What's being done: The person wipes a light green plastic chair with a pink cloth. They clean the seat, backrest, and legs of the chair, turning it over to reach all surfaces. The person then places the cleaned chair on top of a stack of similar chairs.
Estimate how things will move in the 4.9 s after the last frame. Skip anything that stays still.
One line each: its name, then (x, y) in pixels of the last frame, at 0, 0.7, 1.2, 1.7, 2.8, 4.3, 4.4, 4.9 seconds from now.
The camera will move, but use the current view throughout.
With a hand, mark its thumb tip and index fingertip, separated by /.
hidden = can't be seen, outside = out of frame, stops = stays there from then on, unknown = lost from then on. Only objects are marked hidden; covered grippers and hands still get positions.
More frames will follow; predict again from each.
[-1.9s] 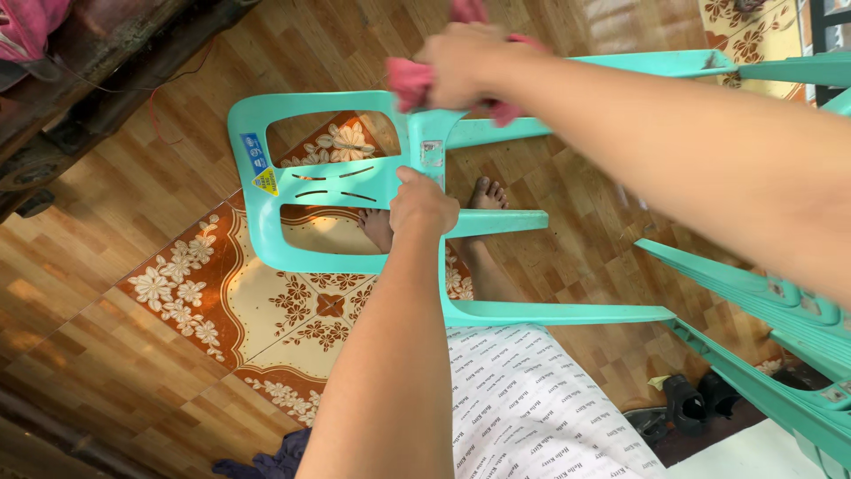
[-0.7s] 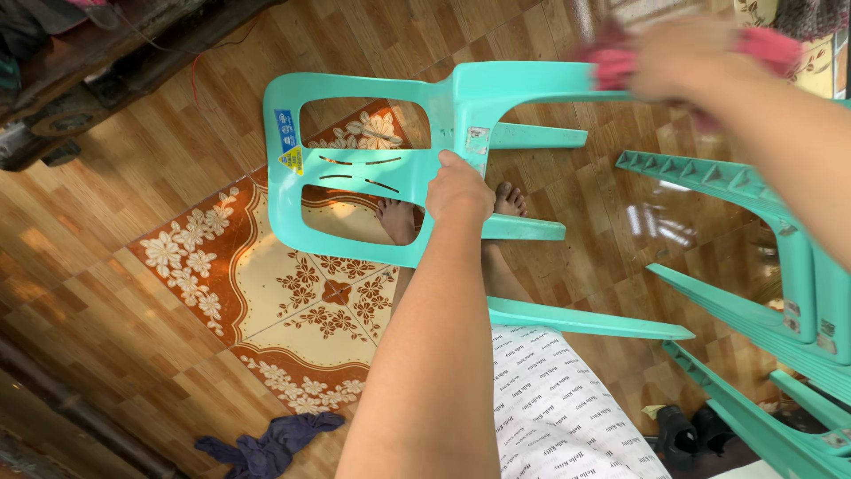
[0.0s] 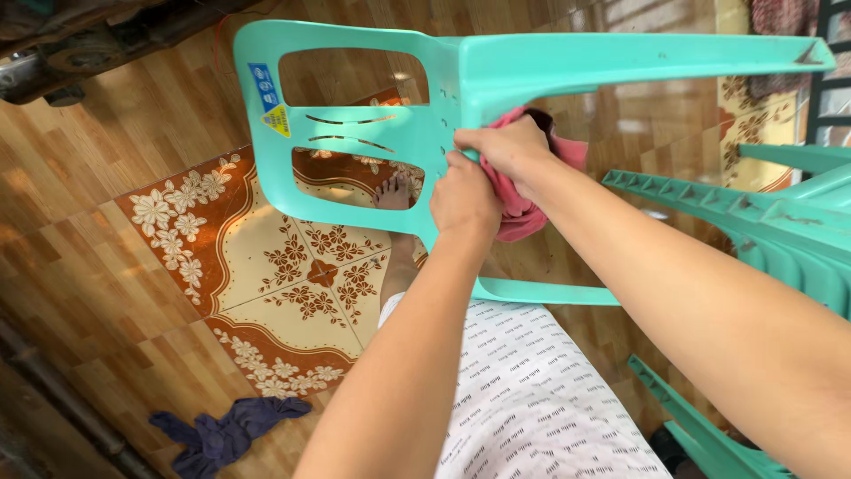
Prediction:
light green plastic chair: (449, 146) (538, 104) (558, 88) (613, 42) hidden outside outside hidden
pink cloth: (521, 186) (772, 85) (822, 82) (763, 103) (816, 14) outside outside outside
left hand: (488, 194)/(461, 170) (247, 237)/(228, 269) (35, 191)/(86, 164) unknown
right hand: (460, 140)/(479, 145) (722, 22)/(675, 12) outside (758, 31)/(739, 55) outside unknown

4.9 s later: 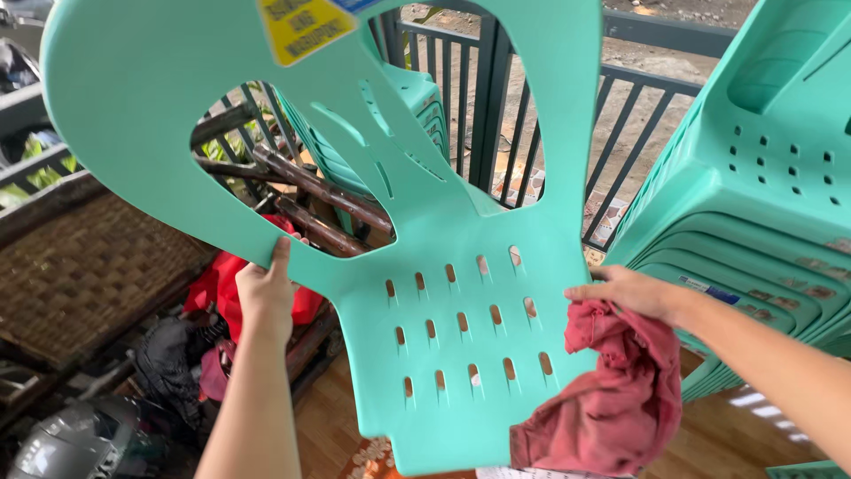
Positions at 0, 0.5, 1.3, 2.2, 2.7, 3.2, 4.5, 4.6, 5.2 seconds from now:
light green plastic chair: (461, 319) (488, 199) outside outside (787, 47) (796, 42) (719, 70) stops
pink cloth: (614, 386) (675, 284) outside outside outside outside outside outside (534, 137)
left hand: (287, 236)/(298, 238) (289, 14)/(291, 39) outside outside outside outside/(635, 21) outside outside (522, 116)/(524, 111)
right hand: (567, 289)/(564, 291) (644, 149)/(648, 200) outside outside outside outside outside outside (496, 14)/(468, 51)

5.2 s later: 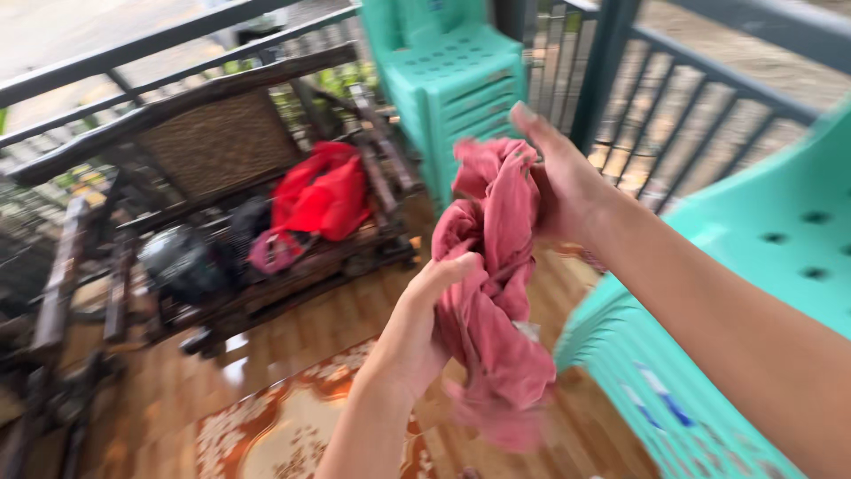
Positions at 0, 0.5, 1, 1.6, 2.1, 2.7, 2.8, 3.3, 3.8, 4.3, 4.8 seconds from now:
pink cloth: (492, 279) (347, 251) (435, 167) (461, 100) (490, 62) (517, 55) (505, 71) (467, 66) (440, 60) (483, 39) (530, 31)
left hand: (466, 270)/(485, 256) (286, 218)/(312, 217) (413, 103)/(427, 108) (428, 71)/(447, 84) (484, 46)/(489, 56) (441, 79)/(430, 92) (443, 79)/(430, 89) (434, 73)/(431, 86) (431, 79)/(436, 93) (436, 74)/(442, 89) (437, 75)/(445, 91)
right hand: (513, 136)/(478, 159) (438, 174)/(422, 171) (429, 167)/(403, 211) (464, 61)/(457, 69) (492, 41)/(511, 38) (507, 71)/(507, 55) (500, 87)/(490, 78) (462, 75)/(452, 66) (441, 70)/(439, 57) (469, 52)/(467, 37) (513, 43)/(511, 31)

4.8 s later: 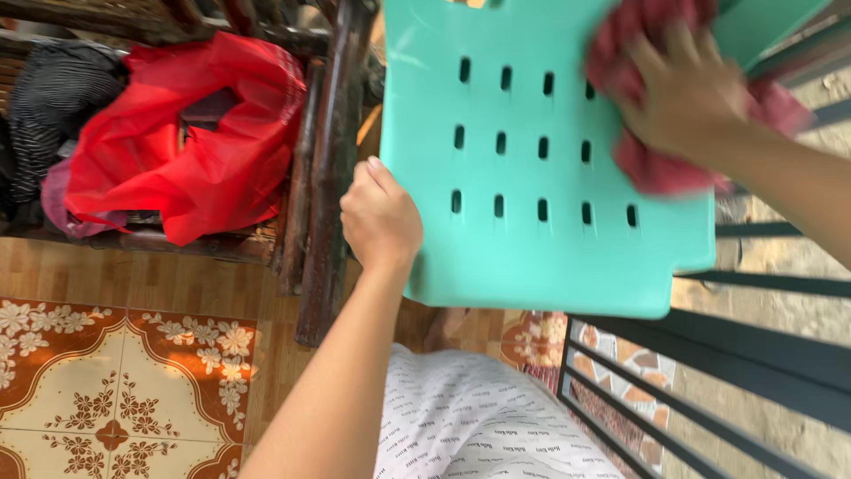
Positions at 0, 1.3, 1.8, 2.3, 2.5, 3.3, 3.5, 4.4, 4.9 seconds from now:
pink cloth: (672, 100) (660, 90) (550, 182) (487, 265) (603, 173) (718, 186) (695, 158) (734, 237) (717, 115)
left hand: (373, 159)/(389, 181) (383, 165)/(397, 187) (364, 161)/(375, 180) (345, 180)/(362, 167) (346, 172)/(364, 171) (488, 181)/(468, 148) (488, 185)/(471, 149) (415, 149)/(381, 152) outside
right hand: (615, 103)/(634, 59) (644, 31)/outside (510, 171)/(523, 137) (459, 262)/(456, 231) (558, 162)/(568, 137) (676, 148)/(698, 126) (670, 85)/(699, 58) (720, 177)/(700, 193) outside

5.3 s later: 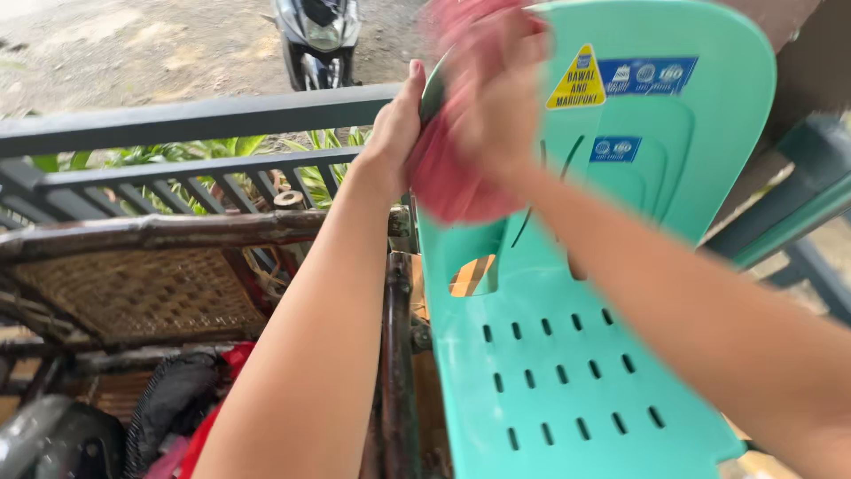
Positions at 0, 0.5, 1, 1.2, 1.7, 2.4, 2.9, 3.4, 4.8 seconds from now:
pink cloth: (468, 133) (458, 134) (464, 138) (411, 249) (468, 167) (580, 112) (560, 320) (528, 93) (485, 357)
left hand: (408, 68)/(449, 89) (397, 55)/(472, 85) (401, 56)/(473, 85) (412, 54)/(459, 77) (415, 67)/(452, 92) (423, 75)/(465, 103) (423, 74)/(451, 127) (411, 91)/(432, 145) (411, 101)/(425, 148)
right hand: (457, 62)/(474, 37) (458, 86)/(481, 58) (457, 80)/(475, 61) (428, 184)/(439, 149) (472, 104)/(486, 92) (576, 15)/(598, 13) (534, 257)/(550, 245) (538, 8)/outside (458, 334)/(456, 300)

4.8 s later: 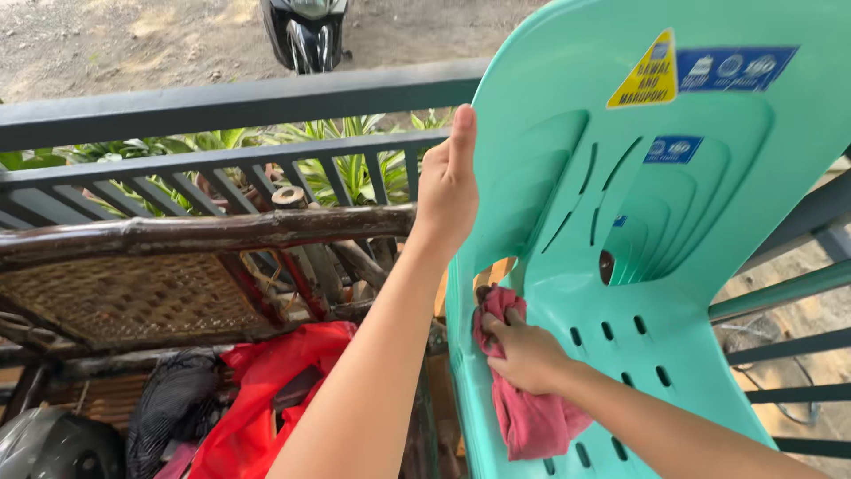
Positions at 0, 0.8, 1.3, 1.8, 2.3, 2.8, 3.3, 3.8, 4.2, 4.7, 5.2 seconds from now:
pink cloth: (525, 386) (799, 118) (677, 383) outside outside outside (758, 429) (844, 425) (788, 408) (826, 393) outside
light green plastic chair: (605, 373) (605, 373) (605, 373) (605, 373) (605, 373) (605, 373) (611, 378) (636, 360) (618, 361) (634, 350) (788, 462)
left hand: (457, 115)/(468, 167) (639, 105)/(714, 31) (628, 120)/(727, 45) (680, 216)/(705, 149) (731, 440)/(720, 382) (490, 416)/(440, 393) (483, 392)/(457, 402) (449, 341)/(458, 362) (441, 348)/(468, 352) (422, 325)/(465, 322) (316, 334)/(406, 311)
right hand: (495, 360)/(489, 321) (774, 120)/(792, 70) (689, 339)/(710, 316) outside outside/(802, 460) (764, 463)/(750, 449) (794, 389)/(760, 373) (833, 354)/(775, 336) (795, 307)/(755, 336) outside/(804, 329) outside

